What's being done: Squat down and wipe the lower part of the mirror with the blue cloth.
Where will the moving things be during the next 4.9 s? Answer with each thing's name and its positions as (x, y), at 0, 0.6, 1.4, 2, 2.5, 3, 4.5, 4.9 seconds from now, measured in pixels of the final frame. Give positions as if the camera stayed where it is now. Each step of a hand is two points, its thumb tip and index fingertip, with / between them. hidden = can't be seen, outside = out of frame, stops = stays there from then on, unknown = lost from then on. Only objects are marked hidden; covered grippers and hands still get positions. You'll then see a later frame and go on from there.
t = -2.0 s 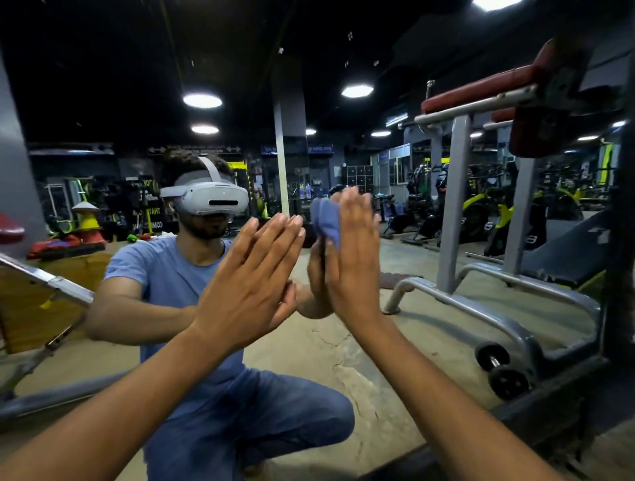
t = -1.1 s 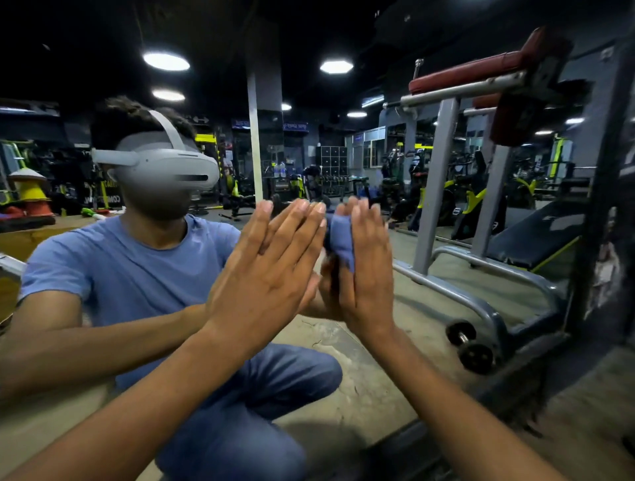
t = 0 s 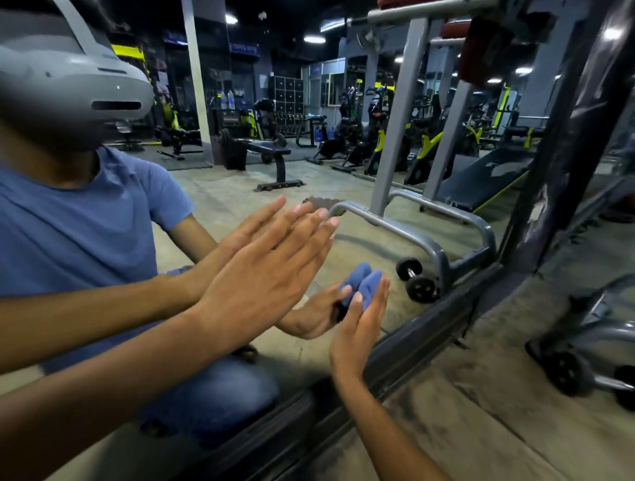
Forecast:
blue cloth: (369, 288) (359, 301) (403, 253) (383, 178) (397, 136) (431, 87) (391, 318) (405, 276)
left hand: (308, 259)/(332, 220) (335, 289)/(346, 248) (348, 268)/(368, 220) (337, 225)/(358, 163) (335, 182)/(354, 126) (348, 135)/(367, 65) (369, 254)/(388, 219) (379, 234)/(394, 204)
right hand: (360, 293)/(385, 277) (348, 310)/(375, 289) (395, 262)/(417, 248) (386, 188)/(400, 150) (402, 147)/(419, 104) (435, 102)/(452, 66) (387, 325)/(402, 307) (401, 285)/(418, 266)

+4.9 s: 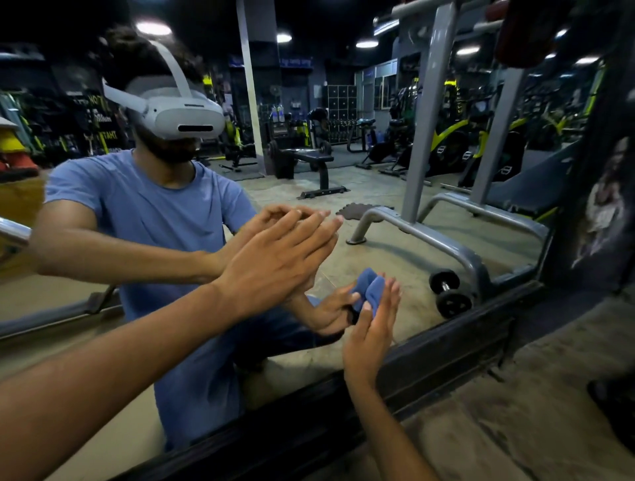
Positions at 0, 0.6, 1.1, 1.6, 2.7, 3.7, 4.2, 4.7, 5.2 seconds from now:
blue cloth: (375, 294) (399, 172) (382, 91) (353, 75) (416, 54) (427, 63) (393, 171) (397, 259) (427, 319)
left hand: (312, 248)/(330, 216) (315, 199)/(326, 136) (315, 152)/(318, 76) (311, 148)/(312, 84) (337, 145)/(349, 81) (383, 126)/(391, 60) (375, 166)/(387, 106) (364, 245)/(385, 218) (362, 279)/(382, 247)
right hand: (367, 303)/(391, 283) (396, 185)/(419, 159) (379, 111)/(409, 75) (358, 97)/(379, 48) (424, 67)/(435, 24) (431, 82)/(451, 33) (395, 181)/(406, 144) (400, 264)/(413, 238) (419, 322)/(436, 314)

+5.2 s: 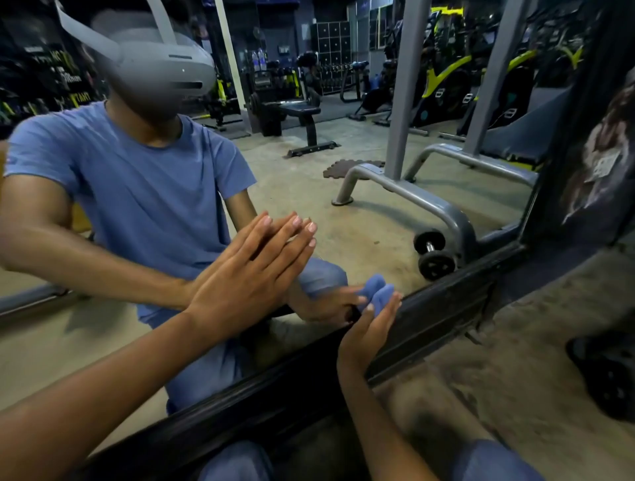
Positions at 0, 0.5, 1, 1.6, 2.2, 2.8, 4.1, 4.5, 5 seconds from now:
blue cloth: (382, 299) (404, 243) (382, 133) (398, 61) outside outside (375, 281) (404, 230) (461, 57)
left hand: (288, 265)/(307, 226) (298, 251)/(309, 220) (318, 169)/(329, 87) (313, 79)/outside (319, 6)/outside outside (388, 196)/(414, 158) (389, 196)/(413, 150) (390, 96)/(409, 25)
right hand: (372, 303)/(394, 292) (392, 252)/(416, 241) (374, 154)/(403, 116) (395, 78)/(425, 30) outside outside (391, 277)/(373, 271) (411, 234)/(407, 205) (462, 74)/(483, 28)

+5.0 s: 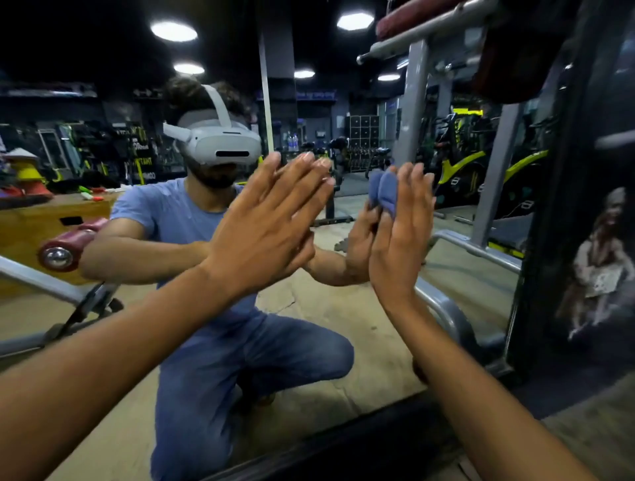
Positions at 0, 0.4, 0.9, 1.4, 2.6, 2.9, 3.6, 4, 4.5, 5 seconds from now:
blue cloth: (389, 192) (375, 136) (371, 128) (356, 341) (407, 239) (383, 227) (404, 206) (437, 230) (476, 173) (525, 220)
left hand: (311, 225)/(326, 171) (316, 218)/(318, 156) (318, 220)/(319, 155) (322, 343)/(337, 299) (340, 255)/(358, 200) (342, 254)/(357, 198) (381, 238)/(389, 184) (419, 246)/(436, 202) (423, 261)/(440, 214) (443, 275)/(462, 226)
right hand: (389, 207)/(408, 171) (376, 155)/(398, 111) (380, 144)/(394, 96) (350, 348)/(380, 326) (399, 252)/(428, 231) (377, 239)/(404, 210) (406, 222)/(424, 186) (441, 236)/(453, 209) (480, 186)/(498, 153) (518, 234)/(540, 211)

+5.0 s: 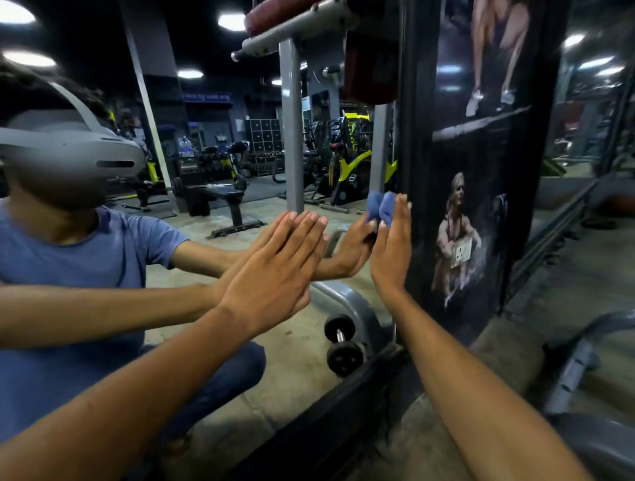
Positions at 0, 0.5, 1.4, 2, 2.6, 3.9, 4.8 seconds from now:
blue cloth: (388, 208) (389, 327) (378, 340) (357, 321) (309, 314) (289, 298) (274, 382)
left hand: (314, 276)/(324, 221) (318, 282)/(326, 227) (292, 358)/(305, 301) (268, 364)/(286, 310) (263, 374)/(285, 320) (202, 416)/(232, 367) (168, 474)/(201, 411)
right hand: (384, 222)/(399, 198) (377, 341)/(396, 326) (367, 351)/(382, 336) (352, 336)/(369, 314) (311, 331)/(327, 300) (286, 318)/(305, 289) (270, 396)/(286, 363)

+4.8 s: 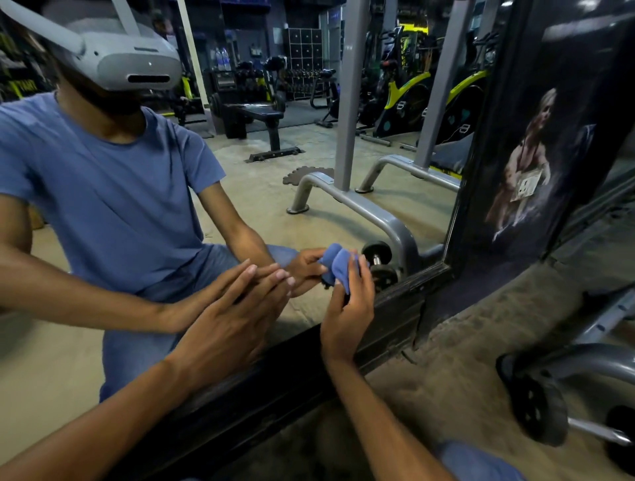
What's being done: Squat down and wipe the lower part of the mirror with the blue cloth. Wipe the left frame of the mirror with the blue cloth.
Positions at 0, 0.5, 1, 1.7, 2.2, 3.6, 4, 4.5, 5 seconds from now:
blue cloth: (342, 269) (312, 280) (341, 345) (359, 425) outside hidden hidden hidden hidden
left hand: (261, 320)/(285, 280) (255, 330)/(280, 287) (324, 360)/(318, 341) (349, 413)/(348, 415) (350, 409)/outside unknown
right hand: (338, 279)/(354, 256) (307, 294)/(313, 267) (353, 328)/(349, 336) (367, 410)/(368, 407) outside/(402, 440) unknown

